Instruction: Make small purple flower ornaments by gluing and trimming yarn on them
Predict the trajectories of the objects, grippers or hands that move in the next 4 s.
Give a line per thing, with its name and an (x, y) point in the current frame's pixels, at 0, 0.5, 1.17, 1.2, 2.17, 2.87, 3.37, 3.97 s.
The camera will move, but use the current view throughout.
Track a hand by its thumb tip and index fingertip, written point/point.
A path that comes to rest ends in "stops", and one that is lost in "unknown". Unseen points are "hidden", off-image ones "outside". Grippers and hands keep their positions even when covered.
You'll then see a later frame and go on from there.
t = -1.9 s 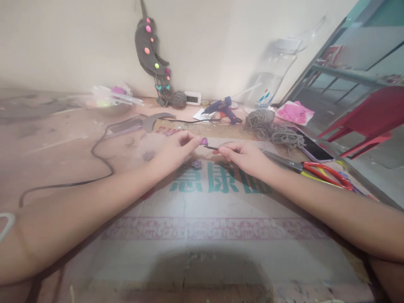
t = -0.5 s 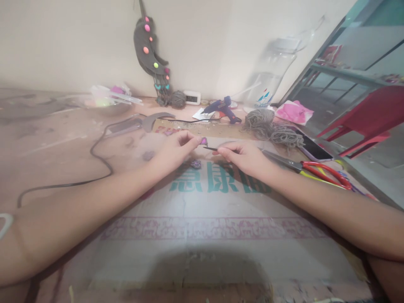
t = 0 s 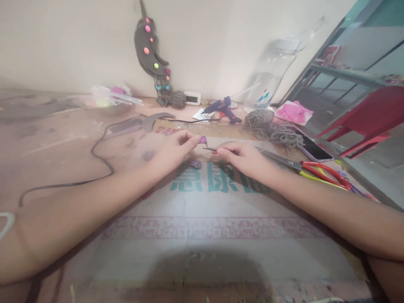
purple flower ornament with grey yarn strand: (203, 141) (203, 142) (205, 142) (204, 142) (197, 133) (185, 126) (180, 124) (182, 124)
small thread snips with pink handles: (215, 150) (216, 148) (214, 150) (214, 150) hidden hidden (234, 131) (234, 131)
left hand: (203, 137)/(196, 147) (203, 138)/(195, 149) (205, 139)/(197, 150) (205, 139)/(196, 150) (196, 130)/(196, 140) (181, 124)/(185, 132) (177, 124)/(181, 132) (180, 124)/(183, 132)
right hand: (216, 151)/(217, 161) (217, 151)/(210, 150) (216, 152)/(210, 156) (216, 154)/(210, 156) unknown

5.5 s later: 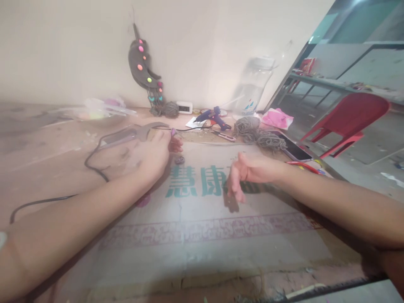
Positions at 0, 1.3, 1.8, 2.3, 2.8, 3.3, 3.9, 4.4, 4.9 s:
purple flower ornament with grey yarn strand: (174, 132) (176, 133) (176, 136) (194, 146) (199, 150) (204, 144) (198, 146) (198, 145) (199, 149)
left hand: (172, 131)/(175, 138) (174, 133)/(177, 140) (174, 135)/(178, 141) (191, 143)/(191, 151) (195, 147)/(199, 149) (202, 155)/(205, 149) (195, 147)/(194, 149) (196, 146)/(193, 150) (199, 150)/(196, 155)
right hand: (235, 152)/(222, 186) (288, 177)/(278, 206) (249, 169)/(245, 185) (202, 146)/(201, 139) (201, 150)/(202, 154) (206, 142)/(208, 149) (197, 160)/(193, 142) (201, 149)/(199, 148) (200, 153)/(199, 152)

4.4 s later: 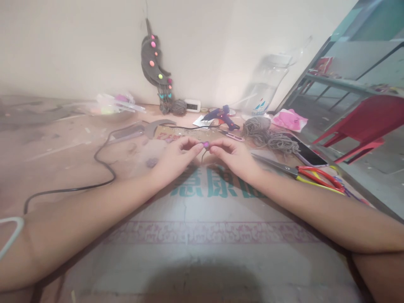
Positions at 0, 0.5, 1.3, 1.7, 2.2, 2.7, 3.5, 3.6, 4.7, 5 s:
left hand: (204, 146)/(201, 150) (207, 150)/(203, 154) (207, 151)/(210, 147) (208, 152)/(207, 149) (206, 148)/(204, 150) (209, 150)/(207, 151) (207, 147)/(202, 153) (208, 150)/(204, 154) (202, 144)/(200, 148) (206, 145)/(202, 149)
right hand: (209, 149)/(207, 148) (208, 152)/(207, 152) (209, 152)/(209, 153) (208, 151)/(209, 151) (207, 153)/(204, 151) (209, 151)/(207, 155) (209, 150)/(208, 155) (208, 151)/(207, 152) (207, 155)/(204, 147) (205, 157)/(206, 158)

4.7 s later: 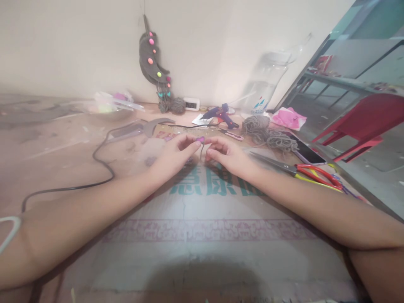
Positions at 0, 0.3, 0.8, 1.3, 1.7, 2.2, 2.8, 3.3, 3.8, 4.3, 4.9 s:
purple flower ornament with grey yarn strand: (201, 141) (204, 141) (197, 135) (189, 134) (197, 153) (204, 155) (195, 163) hidden hidden hidden hidden
small thread snips with pink handles: (232, 135) (232, 135) (232, 135) (232, 135) (232, 135) hidden hidden hidden (229, 133) (250, 97) (216, 147)
left hand: (201, 143)/(199, 146) (205, 144)/(201, 147) (195, 141)/(190, 142) (189, 138)/(184, 142) (189, 140)/(191, 140) (207, 147)/(208, 157) (207, 151)/(205, 158) (206, 148)/(203, 156) (205, 148)/(201, 157) (202, 145)/(198, 154) (197, 138)/(195, 146)
right hand: (206, 153)/(203, 145) (204, 156)/(205, 157) (209, 150)/(207, 149) (211, 147)/(213, 150) (211, 147)/(211, 150) (212, 144)/(211, 148) (210, 148)/(207, 151) (224, 129)/(217, 127) (234, 135)/(231, 135) (252, 111)/(245, 107) (216, 145)/(207, 153)

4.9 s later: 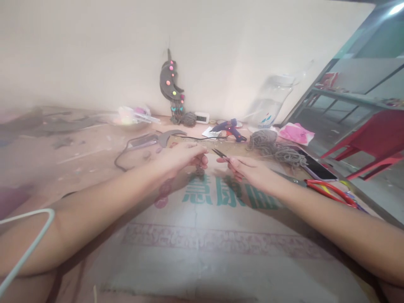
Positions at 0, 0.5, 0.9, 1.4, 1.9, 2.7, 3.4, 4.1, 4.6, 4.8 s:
left hand: (209, 150)/(207, 157) (213, 156)/(210, 165) (215, 157)/(209, 160) (212, 161)/(211, 153) (213, 156)/(213, 155) (215, 161)/(210, 170) (218, 150)/(218, 166) (217, 158)/(218, 166) (213, 163)/(214, 170) (212, 164)/(211, 170)
right hand: (227, 158)/(218, 164) (221, 166)/(216, 168) stops

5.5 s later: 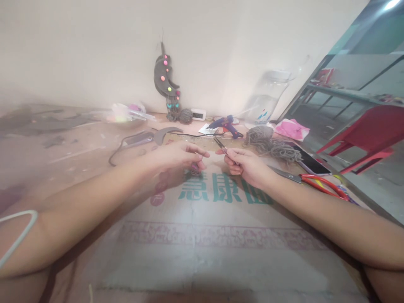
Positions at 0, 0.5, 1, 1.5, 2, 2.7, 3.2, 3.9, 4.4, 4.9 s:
small thread snips with pink handles: (224, 150) (220, 162) (219, 163) (220, 161) (220, 162) (220, 162) (226, 156) (234, 148) stops
left hand: (207, 161)/(209, 159) (208, 158)/(213, 150) (209, 161)/(213, 148) (206, 160)/(211, 149) (208, 158)/(215, 154) (209, 160)/(216, 152) (200, 143)/(200, 136) (204, 149)/(202, 150) (212, 160)/(214, 162) (213, 161)/(217, 161)
right hand: (224, 151)/(218, 156) (219, 159)/(211, 166) stops

